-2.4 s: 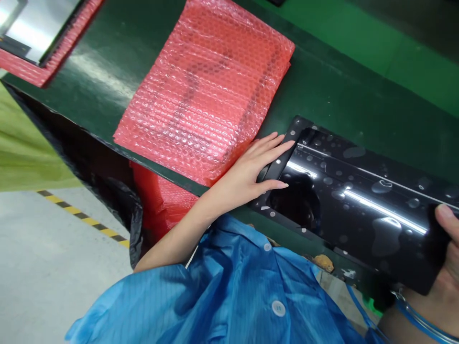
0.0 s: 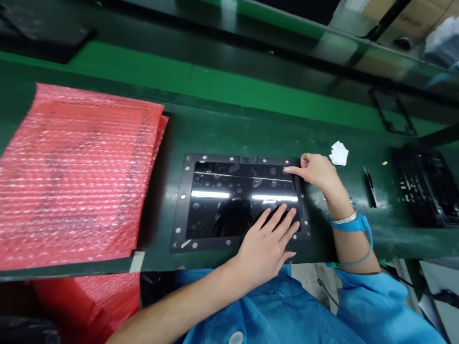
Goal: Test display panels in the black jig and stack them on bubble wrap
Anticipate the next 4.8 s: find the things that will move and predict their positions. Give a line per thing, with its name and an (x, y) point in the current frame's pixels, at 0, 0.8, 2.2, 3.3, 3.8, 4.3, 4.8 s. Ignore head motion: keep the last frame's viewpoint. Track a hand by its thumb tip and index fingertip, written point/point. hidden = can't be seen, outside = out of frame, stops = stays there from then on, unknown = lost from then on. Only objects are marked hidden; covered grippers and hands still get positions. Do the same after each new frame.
black display panel with silver back: (242, 201) (247, 197) (226, 166) (252, 85) (243, 83) stops
thin black plastic frame: (392, 112) (392, 112) (392, 112) (392, 112) (338, 90) (281, 108) (250, 201)
red bubble wrap sleeve: (75, 177) (75, 177) (75, 177) (75, 177) (75, 177) (75, 177) (70, 185)
left hand: (297, 253)/(299, 224) (261, 168)/(253, 159) (159, 132)/(173, 141) (175, 145)/(185, 138) (178, 140)/(190, 139) (148, 144)/(147, 131) (83, 183)/(61, 171)
right hand: (284, 169)/(304, 171) (293, 157)/(297, 165) (301, 157)/(290, 182) (286, 85)/(285, 100) (322, 109)/(332, 103) (299, 143)/(298, 125) (287, 233)/(277, 229)

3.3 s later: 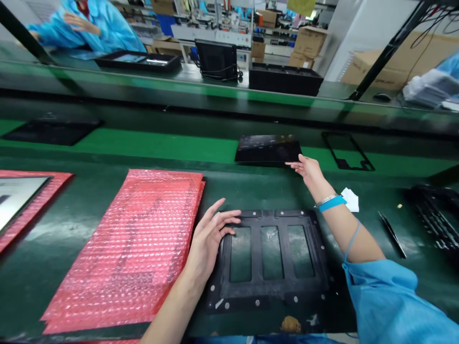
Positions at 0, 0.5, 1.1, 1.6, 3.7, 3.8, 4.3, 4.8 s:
black display panel with silver back: hidden hidden hidden hidden (137, 218) (130, 217) (263, 254) (300, 232)
thin black plastic frame: (347, 151) (338, 147) (294, 171) (274, 257) stops
red bubble wrap sleeve: (133, 244) (133, 244) (133, 244) (145, 243) hidden hidden hidden hidden
left hand: (224, 213)/(224, 200) (225, 208)/(228, 201) (210, 216)/(205, 203) (155, 243)/(144, 234) (102, 245)/(70, 260) (108, 249)/(79, 256) (261, 282)/(256, 240) (215, 258)/(219, 228)
right hand: (295, 150)/(296, 160) (328, 161)/(335, 154) (313, 195)/(310, 180) (318, 291)/(306, 286) (322, 231)/(318, 225) (322, 231)/(319, 226) (288, 283)/(268, 269) (328, 228)/(331, 227)

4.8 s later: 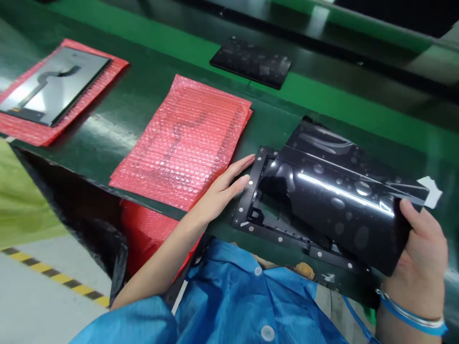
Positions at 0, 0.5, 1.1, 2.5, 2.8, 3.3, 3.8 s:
black display panel with silver back: (343, 194) (329, 213) (329, 213) (322, 212) (311, 205) (295, 199) (303, 199)
left hand: (251, 177)/(256, 156) (265, 202)/(264, 163) (265, 201)/(266, 168) (265, 200)/(272, 181) (273, 202)/(281, 184) (340, 267)/(352, 243) (329, 189)/(330, 170)
right hand: (393, 200)/(391, 202) (363, 205)/(369, 203) (361, 203)/(367, 203) (354, 200)/(367, 216) (366, 186)/(378, 206) (350, 181)/(373, 194) (371, 177)/(368, 190)

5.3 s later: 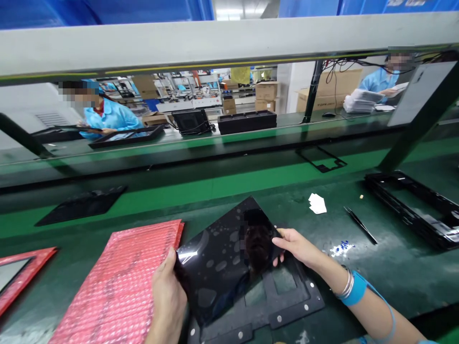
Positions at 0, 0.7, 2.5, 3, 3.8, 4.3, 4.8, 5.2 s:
black display panel with silver back: (226, 258) (245, 221) (230, 182) stops
thin black plastic frame: (321, 159) (321, 159) (279, 162) (295, 148) (288, 175) (292, 173) (283, 178) (273, 185)
left hand: (175, 247)/(180, 247) (224, 254)/(221, 243) (183, 253)/(193, 247) (201, 251)/(204, 248) (213, 250)/(214, 252) (216, 245)/(219, 247) (219, 250)/(219, 251) (218, 252)/(219, 254)
right hand: (269, 239)/(270, 246) (285, 215)/(285, 224) (281, 178)/(284, 171) (288, 217)/(299, 184) (293, 273)/(298, 230) (300, 268)/(305, 228) (299, 282)/(301, 244) (290, 290)/(291, 251)

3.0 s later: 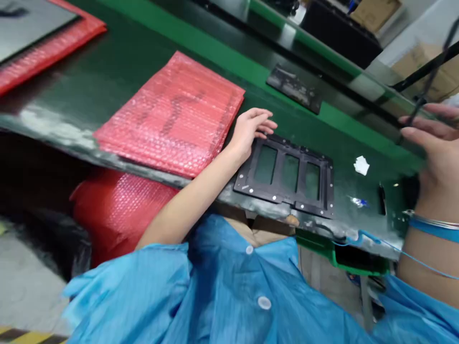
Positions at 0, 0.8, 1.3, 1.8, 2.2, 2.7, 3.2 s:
thin black plastic frame: (429, 81) (392, 110) (396, 113) (383, 112) (362, 114) (365, 113) (348, 118)
left hand: (266, 118)/(270, 117) (272, 127)/(274, 128) (274, 126)/(276, 128) (274, 130)/(277, 131) (272, 132)/(275, 133) (274, 134)/(278, 134) (271, 137)/(275, 136)
right hand: (393, 133)/(427, 112) (373, 171)/(403, 146) (376, 172)/(401, 150) (368, 180)/(389, 159) (354, 181)/(371, 159) (352, 182)/(369, 160) (346, 183)/(361, 161)

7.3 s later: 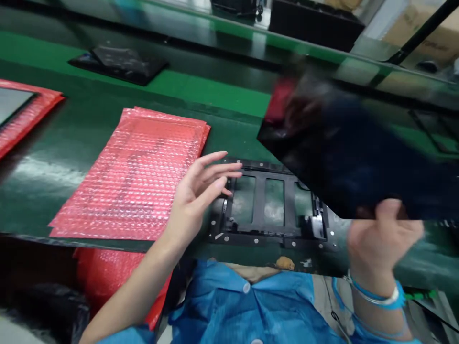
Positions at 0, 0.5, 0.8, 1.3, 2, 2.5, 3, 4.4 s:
black display panel with silver back: (355, 153) (295, 205) (293, 209) (291, 207) (285, 207) (284, 205) (275, 205) (290, 194)
left hand: (230, 181)/(227, 158) (233, 204)/(224, 171) (236, 212)/(228, 173) (236, 213)/(233, 178) (236, 211)/(240, 187) (238, 212)/(240, 187) (236, 208)/(240, 186) (288, 170)/(289, 160)
right hand: (371, 199)/(355, 175) (320, 196)/(322, 188) (312, 199)/(318, 191) (305, 196)/(313, 190) (311, 200)/(316, 190) (309, 197)/(317, 186) (317, 184)/(334, 200) (335, 164)/(334, 186)

